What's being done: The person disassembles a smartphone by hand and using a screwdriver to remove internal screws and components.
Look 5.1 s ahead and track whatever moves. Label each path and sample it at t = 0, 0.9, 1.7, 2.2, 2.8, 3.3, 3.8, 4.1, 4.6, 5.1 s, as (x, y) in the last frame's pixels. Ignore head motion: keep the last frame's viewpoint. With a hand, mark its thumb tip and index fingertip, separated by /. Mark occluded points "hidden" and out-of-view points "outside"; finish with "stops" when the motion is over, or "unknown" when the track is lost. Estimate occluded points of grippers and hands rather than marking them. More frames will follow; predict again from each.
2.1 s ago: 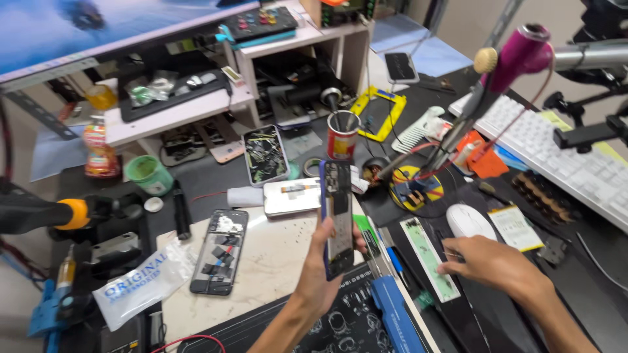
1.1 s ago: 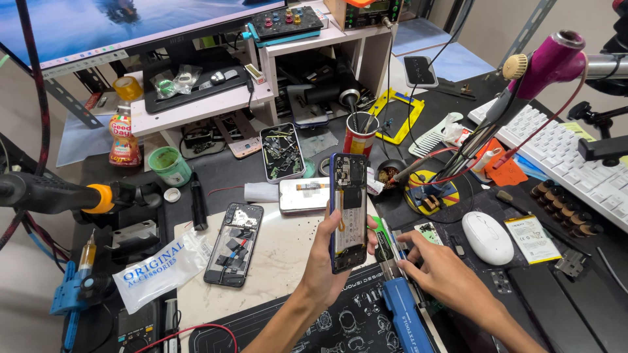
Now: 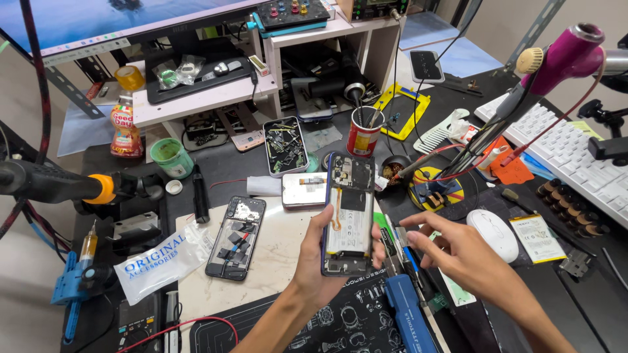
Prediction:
blue smartphone with back removed: (348, 215) (353, 257) (339, 249) (336, 246) (351, 248) stops
precision screwdriver: (401, 238) (401, 238) (401, 238) (411, 237) (393, 245) (393, 245) (393, 248) (394, 249) (395, 250) (389, 251)
left hand: (327, 206)/(374, 219) (316, 230)/(384, 246) (324, 231)/(367, 244) (340, 235)/(350, 225) (354, 249)/(360, 228) (354, 248)/(361, 230) (354, 250)/(361, 234) (355, 251)/(361, 233) (357, 251)/(363, 234) (361, 255)/(361, 226)
right hand: (408, 236)/(404, 226) (389, 235)/(384, 244) (406, 262)/(425, 265) (403, 245)/(416, 237) (385, 255)/(391, 234) (387, 257)/(392, 236) (384, 257)/(391, 238) (382, 256)/(393, 239) (384, 256)/(393, 240) (389, 244)/(396, 251)

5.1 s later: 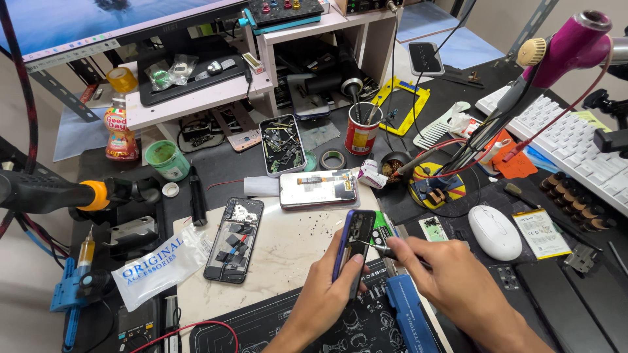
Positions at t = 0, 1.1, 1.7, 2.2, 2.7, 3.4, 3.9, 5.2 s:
blue smartphone with back removed: (354, 251) (363, 262) (365, 262) (370, 262) (374, 258) (398, 250) (395, 249) (388, 258)
precision screwdriver: (389, 252) (398, 262) (403, 265) (420, 271) (480, 272) (489, 265) (487, 268) hidden
left hand: (360, 257)/(360, 226) (351, 248)/(367, 239) (353, 247)/(369, 241) (355, 246)/(372, 237) (359, 243)/(380, 245) (382, 230)/(404, 262) (379, 230)/(403, 254) (358, 222)/(397, 231)
right hand: (389, 245)/(396, 252) (388, 270)/(401, 242) (390, 274)/(404, 247) (404, 279)/(414, 255) (462, 273)/(467, 264) (476, 269)/(483, 267) (479, 273)/(473, 260) (404, 303)/(395, 299)

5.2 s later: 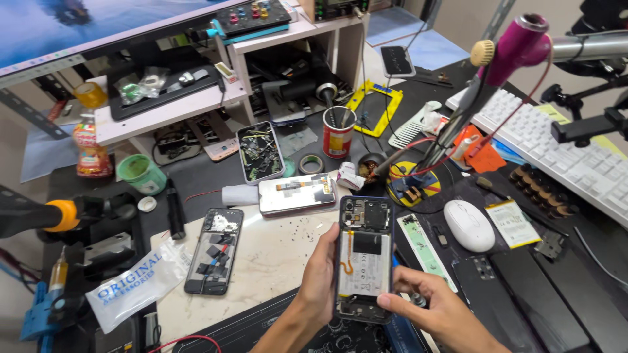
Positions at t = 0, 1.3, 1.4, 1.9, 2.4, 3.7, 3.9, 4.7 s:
blue smartphone with back removed: (364, 259) (301, 214) (298, 214) (309, 218) (332, 222) (310, 238) (310, 236) (335, 259)
precision screwdriver: hidden (397, 216) (390, 216) (381, 219) stops
left hand: (333, 225)/(371, 231) (299, 214)/(303, 199) (296, 216)/(294, 198) (311, 233)/(310, 204) (312, 232)/(335, 211) (295, 213)/(315, 225) (296, 214)/(317, 223) (346, 295)/(352, 213)
right hand: (381, 302)/(373, 298) (394, 222)/(381, 200) (382, 224)/(381, 193) (369, 229)/(380, 191) (379, 226)/(358, 226) (347, 273)/(341, 252) (347, 270)/(345, 252) (365, 246)/(366, 250)

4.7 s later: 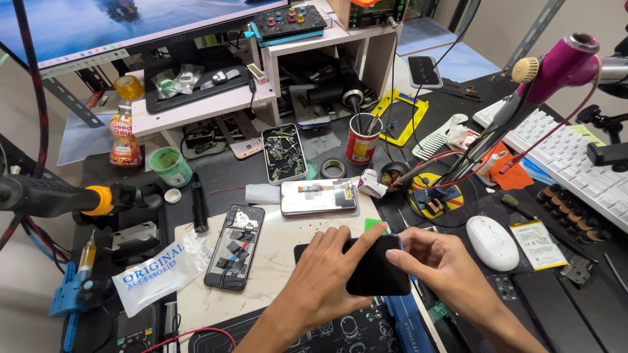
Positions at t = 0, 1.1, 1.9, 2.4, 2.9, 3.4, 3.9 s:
left hand: (369, 304)/(382, 223) (356, 304)/(377, 228) (355, 304)/(377, 234) (360, 311)/(384, 237) (354, 307)/(382, 235) stops

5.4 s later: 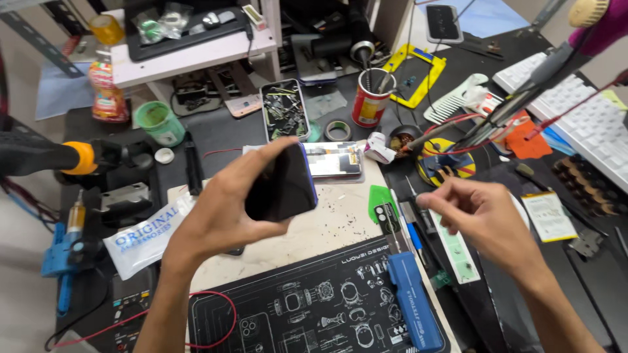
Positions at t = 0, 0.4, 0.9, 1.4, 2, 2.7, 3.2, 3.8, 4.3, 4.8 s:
blue smartphone with back removed: (281, 186) (348, 243) (499, 316) outside outside outside outside outside (460, 264) (419, 247)
small metal SIM ejector pin: hidden hidden hidden hidden outside outside hidden hidden (568, 300) (520, 238)
left hand: (286, 226)/(292, 139) (336, 281)/(367, 198) (459, 346)/(549, 271) outside outside outside outside outside (456, 311)/(485, 226) (422, 291)/(438, 210)
right hand: (424, 201)/(434, 217) (487, 231)/(484, 231) outside outside outside outside unknown

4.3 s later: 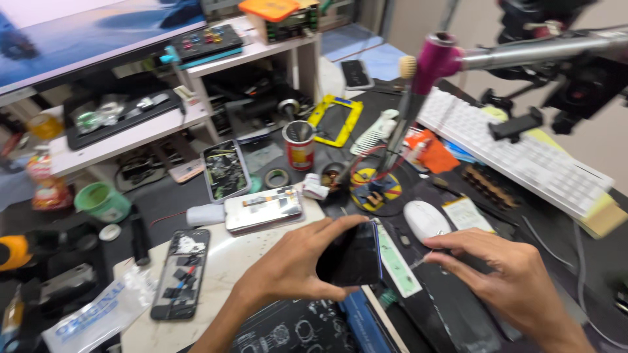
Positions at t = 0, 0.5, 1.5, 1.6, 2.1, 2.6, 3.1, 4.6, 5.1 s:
blue smartphone with back removed: (348, 255) (313, 248) (317, 258) (317, 258) (323, 263) (326, 268) (333, 272) (341, 279) (341, 278)
small metal SIM ejector pin: (418, 263) (373, 219) (364, 238) (364, 238) (369, 230) (366, 240) (361, 241) (364, 244) (363, 251)
left hand: (350, 298)/(364, 218) (321, 287)/(325, 212) (333, 296)/(328, 220) (334, 296)/(329, 220) (338, 301)/(334, 226) (340, 304)/(337, 229) (347, 311)/(344, 235) (354, 320)/(355, 243) (354, 322)/(356, 244)
right hand: (436, 263)/(431, 239) (386, 233)/(381, 219) (378, 241)/(374, 233) (379, 242)/(374, 236) (379, 241)/(378, 229) (377, 248)/(381, 242) (373, 247)/(376, 241) (377, 254)/(377, 242) (373, 263)/(376, 249)

